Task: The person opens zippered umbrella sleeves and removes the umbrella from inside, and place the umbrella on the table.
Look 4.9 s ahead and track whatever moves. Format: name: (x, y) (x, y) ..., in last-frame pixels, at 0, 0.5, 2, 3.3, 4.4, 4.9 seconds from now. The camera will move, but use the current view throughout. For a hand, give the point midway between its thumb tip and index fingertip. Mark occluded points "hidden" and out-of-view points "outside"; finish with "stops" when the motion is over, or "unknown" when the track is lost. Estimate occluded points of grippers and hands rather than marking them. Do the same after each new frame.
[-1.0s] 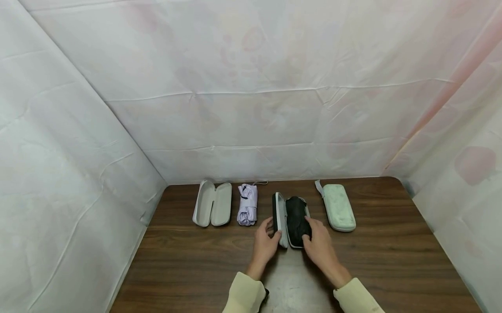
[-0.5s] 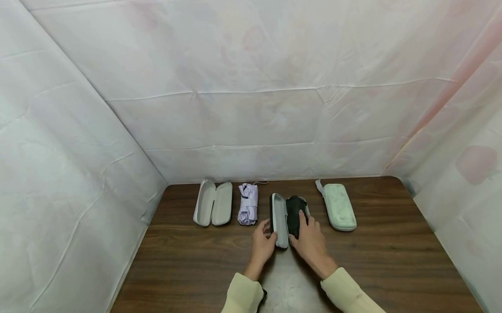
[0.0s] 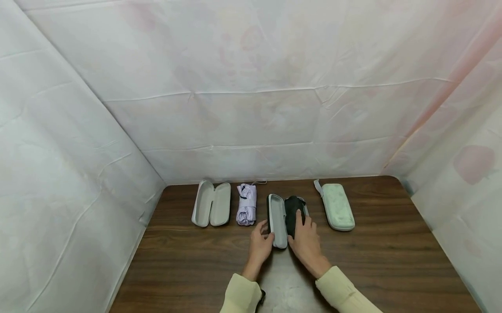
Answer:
black umbrella case with grey lining: (285, 221) (285, 221) (285, 217) (278, 207) stops
black folded umbrella: (296, 219) (296, 219) (309, 196) (310, 201) stops
left hand: (270, 229) (271, 228) (266, 223) (260, 211) stops
right hand: (293, 224) (295, 224) (312, 204) (314, 206) (309, 207) (309, 207)

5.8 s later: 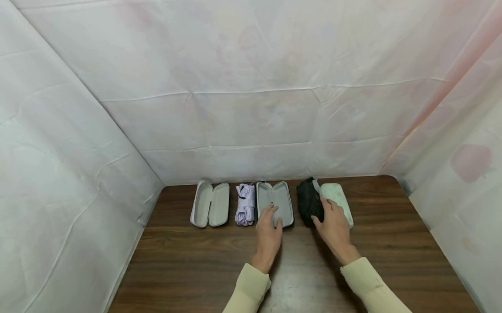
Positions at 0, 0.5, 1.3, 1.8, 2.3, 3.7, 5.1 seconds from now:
mint green zippered umbrella case: (336, 206) (336, 206) (336, 206) (336, 206) (336, 206) (337, 210) (342, 218)
left hand: (279, 214) (299, 219) (322, 226) (336, 233) (345, 233) (346, 235) (347, 244)
right hand: (317, 209) (332, 208) (346, 210) (354, 211) (357, 210) (358, 202) (346, 195)

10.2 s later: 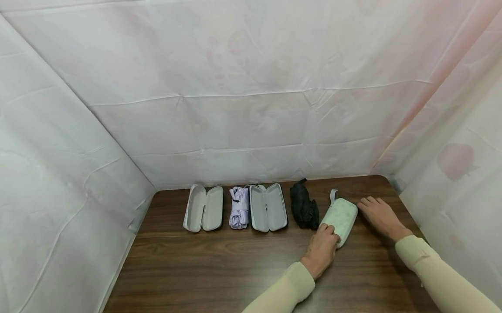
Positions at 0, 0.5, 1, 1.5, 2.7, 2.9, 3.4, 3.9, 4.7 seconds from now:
right hand: (364, 210) (363, 215) (361, 218) (358, 221) (356, 227) (354, 228) (354, 233) (352, 235) (354, 241)

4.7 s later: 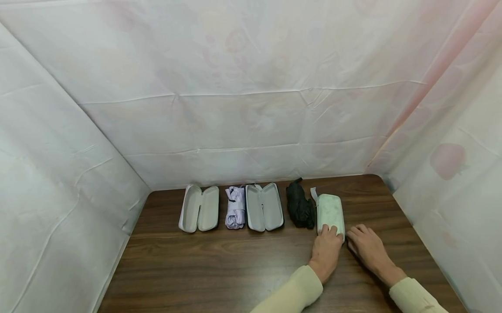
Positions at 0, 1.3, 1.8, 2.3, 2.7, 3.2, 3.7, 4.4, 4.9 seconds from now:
left hand: (338, 243) (340, 241) (341, 241) (342, 241) (339, 243) (341, 242) (345, 242) (349, 243) (346, 241)
right hand: (350, 240) (351, 244) (350, 248) (350, 249) (351, 248) (353, 248) stops

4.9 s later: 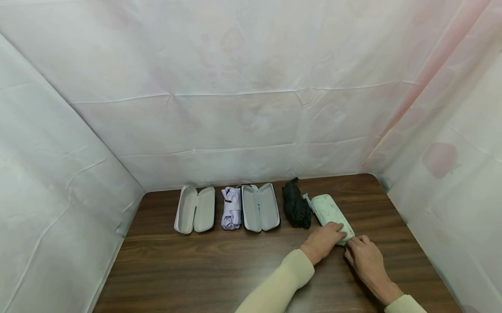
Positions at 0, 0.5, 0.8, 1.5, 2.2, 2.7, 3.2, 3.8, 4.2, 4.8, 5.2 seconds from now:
mint green zippered umbrella case: (333, 220) (333, 220) (334, 221) (335, 222) (335, 223) (336, 224) (339, 226) (339, 227) stops
left hand: (342, 240) (341, 240) (344, 240) (347, 242) (343, 237) (331, 227) (334, 229) (333, 233) (333, 233) (333, 237) (331, 239)
right hand: (350, 251) (351, 252) (353, 254) (351, 255) (354, 255) (358, 255) (367, 257) (365, 260) (361, 259) (356, 257) (356, 255)

